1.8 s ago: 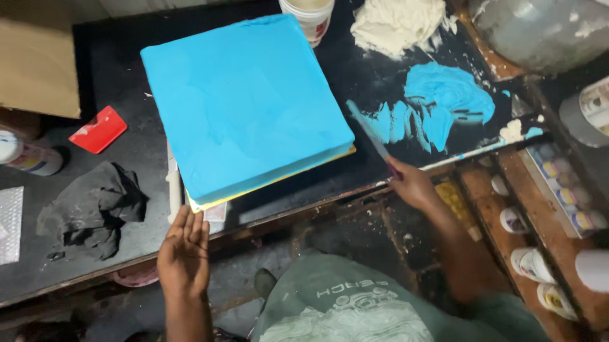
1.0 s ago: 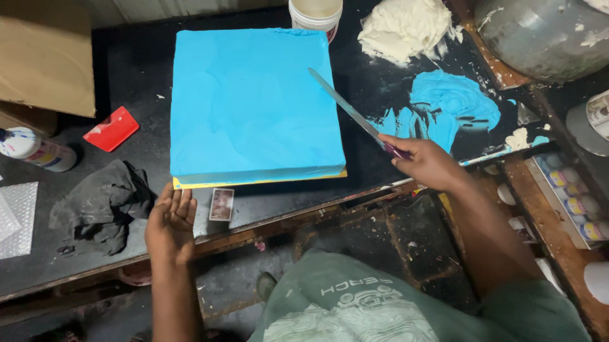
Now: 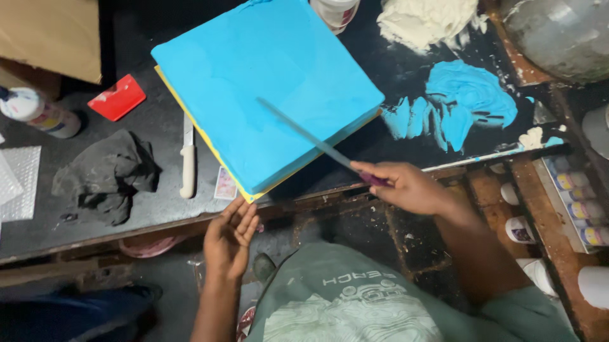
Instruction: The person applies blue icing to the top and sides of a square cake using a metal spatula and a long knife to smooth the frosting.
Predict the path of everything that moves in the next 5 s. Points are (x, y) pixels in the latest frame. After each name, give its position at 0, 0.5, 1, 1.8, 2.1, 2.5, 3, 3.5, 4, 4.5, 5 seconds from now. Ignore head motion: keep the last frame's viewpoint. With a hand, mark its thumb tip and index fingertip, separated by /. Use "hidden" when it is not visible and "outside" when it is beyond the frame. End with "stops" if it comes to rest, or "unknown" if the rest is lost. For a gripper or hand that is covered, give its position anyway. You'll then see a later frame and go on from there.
square blue frosted cake on yellow board: (266, 93) (259, 90) (264, 89) (267, 90) (266, 90) (268, 94) (265, 102) (262, 88) (272, 83) (269, 81) (276, 81)
long metal spatula with purple handle: (322, 145) (440, 107) (403, 135) (401, 115) (380, 117) (350, 132) (299, 200) (380, 151) (379, 184) (417, 113) (410, 107)
left hand: (225, 213)/(242, 198) (219, 214)/(237, 198) (236, 210)/(252, 198) (260, 215)/(271, 193) (259, 214)/(271, 193) (262, 214)/(274, 195) (267, 220)/(278, 198) (244, 220)/(253, 196) (222, 208)/(225, 184) (288, 202)/(290, 179) (282, 200)/(287, 177)
right hand: (372, 193)/(353, 162) (424, 164)/(433, 146) (411, 179)/(413, 153) (419, 173)/(419, 139) (404, 175)/(401, 140) (385, 189)/(374, 155) (366, 239)/(344, 210) (392, 187)/(393, 174) (390, 196)/(380, 196) (429, 170)/(435, 141) (427, 160)/(428, 128)

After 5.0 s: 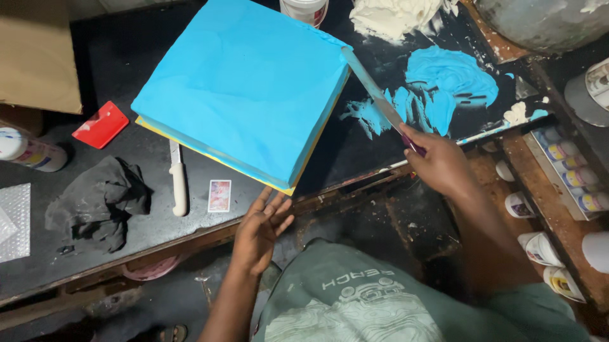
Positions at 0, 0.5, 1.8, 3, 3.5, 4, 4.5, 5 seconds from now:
long metal spatula with purple handle: (383, 103) (350, 120) (382, 96) (360, 108) (391, 101) (386, 109) (365, 114) (384, 103)
left hand: (268, 210)/(272, 186) (273, 210)/(282, 188) (210, 219)/(217, 193) (223, 220)/(234, 198) (225, 224)/(236, 201) (226, 224)/(235, 201) (233, 223)/(245, 200) (224, 223)/(236, 200)
right hand: (406, 153)/(403, 122) (397, 164)/(383, 135) (417, 147)/(408, 115) (400, 156)/(383, 128) (426, 157)/(416, 125) (425, 162)/(411, 130) (408, 163)/(392, 133) (421, 161)/(409, 129)

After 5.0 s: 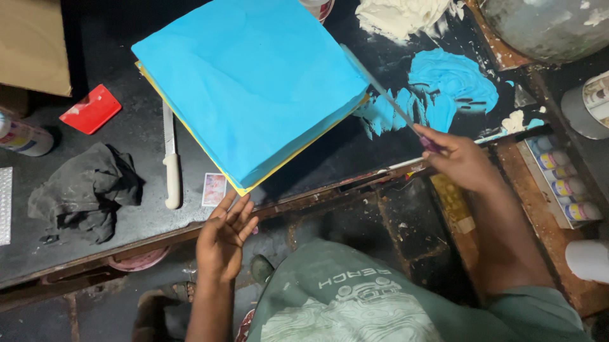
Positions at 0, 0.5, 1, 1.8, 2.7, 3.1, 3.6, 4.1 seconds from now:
long metal spatula with purple handle: (390, 101) (385, 105) (356, 106) (346, 157) (447, 139) (357, 167) (402, 119) (425, 116)
left hand: (222, 214)/(236, 191) (218, 213)/(233, 190) (226, 213)/(240, 192) (237, 215)/(249, 193) (208, 216)/(219, 192) (197, 209)/(209, 185) (191, 205)/(196, 181) (216, 200)/(217, 179)
right hand: (424, 161)/(413, 129) (420, 158)/(409, 126) (394, 156)/(380, 126) (398, 196)/(383, 173) (446, 171)/(449, 161) (376, 186)/(378, 171) (403, 153)/(408, 143) (429, 162)/(428, 153)

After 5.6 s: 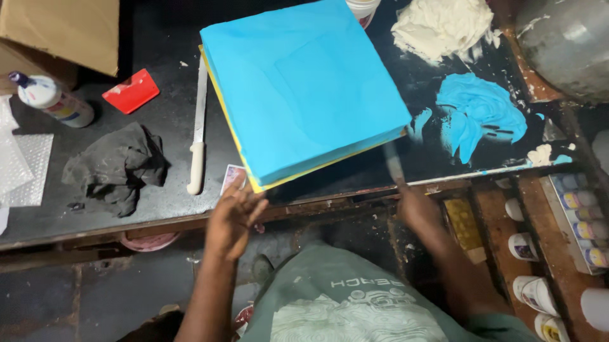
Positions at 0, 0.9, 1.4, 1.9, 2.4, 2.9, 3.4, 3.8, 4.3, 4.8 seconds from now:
square blue frosted cake on yellow board: (303, 91) (293, 86) (294, 88) (289, 93) (289, 93) (287, 92) (289, 94) (290, 93) (298, 86) (297, 91)
long metal spatula with purple handle: (396, 169) (418, 84) (406, 87) (372, 90) (332, 126) (421, 87) (401, 92) (370, 115) (406, 137) (412, 111)
left hand: (238, 194)/(246, 174) (183, 145)/(191, 131) (184, 144)/(192, 131) (179, 133)/(181, 122) (175, 125)/(178, 114) (174, 116)/(174, 107) (177, 114)/(177, 105) (178, 120)/(179, 111) (201, 171)/(213, 157) (241, 194)/(248, 169)
right hand: (405, 192)/(406, 181) (437, 140)/(437, 109) (431, 141)/(425, 109) (411, 139)/(393, 107) (393, 161)/(366, 135) (452, 147)/(445, 115) (437, 146)/(424, 114) (417, 166)/(398, 135) (442, 193)/(428, 162) (440, 167)/(434, 135)

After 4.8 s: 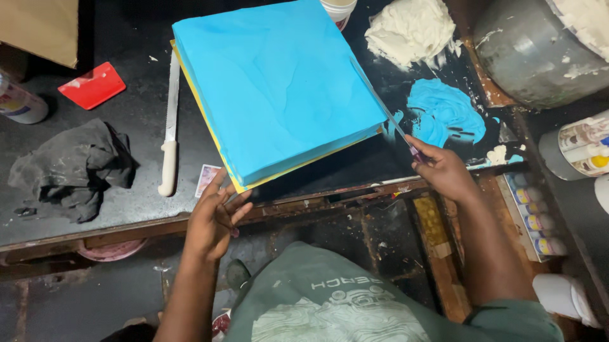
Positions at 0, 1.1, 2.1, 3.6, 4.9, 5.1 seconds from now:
square blue frosted cake on yellow board: (278, 91) (275, 98) (270, 85) (261, 92) (251, 99) (252, 99)
long metal spatula with purple handle: (388, 114) (322, 136) (387, 161) (368, 104) (322, 161) (409, 116)
left hand: (220, 195)/(226, 170) (269, 202)/(262, 181) (207, 181)/(226, 165) (229, 189)/(240, 170) (270, 198)/(266, 179) (244, 192)/(246, 176)
right hand: (414, 167)/(408, 137) (367, 186)/(349, 154) (396, 194)/(395, 169) (394, 156)/(389, 128) (363, 203)/(351, 173) (398, 173)/(403, 154)

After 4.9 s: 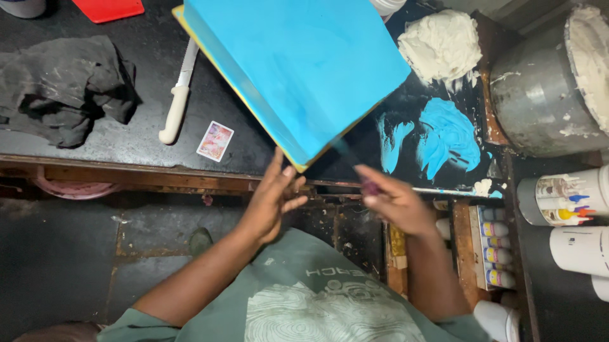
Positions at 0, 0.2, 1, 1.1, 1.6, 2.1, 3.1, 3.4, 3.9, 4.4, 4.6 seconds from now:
long metal spatula with purple handle: (341, 148) (428, 129) (418, 121) (417, 123) (409, 121) (387, 105) (443, 120) (349, 163) (424, 125) (408, 123) (393, 122)
left hand: (286, 170)/(279, 150) (259, 156)/(259, 141) (231, 141)/(239, 126) (235, 144)/(240, 128) (244, 152)/(244, 132) (251, 157)/(254, 137) (258, 164)/(261, 147) stops
right hand: (369, 200)/(365, 168) (401, 181)/(411, 164) (424, 184)/(432, 157) (421, 183)/(428, 156) (413, 179)/(420, 151) (400, 166)/(403, 137) (399, 184)/(414, 161) (358, 200)/(357, 177) (420, 185)/(431, 158) (411, 184)/(419, 156) (402, 187)/(407, 157)

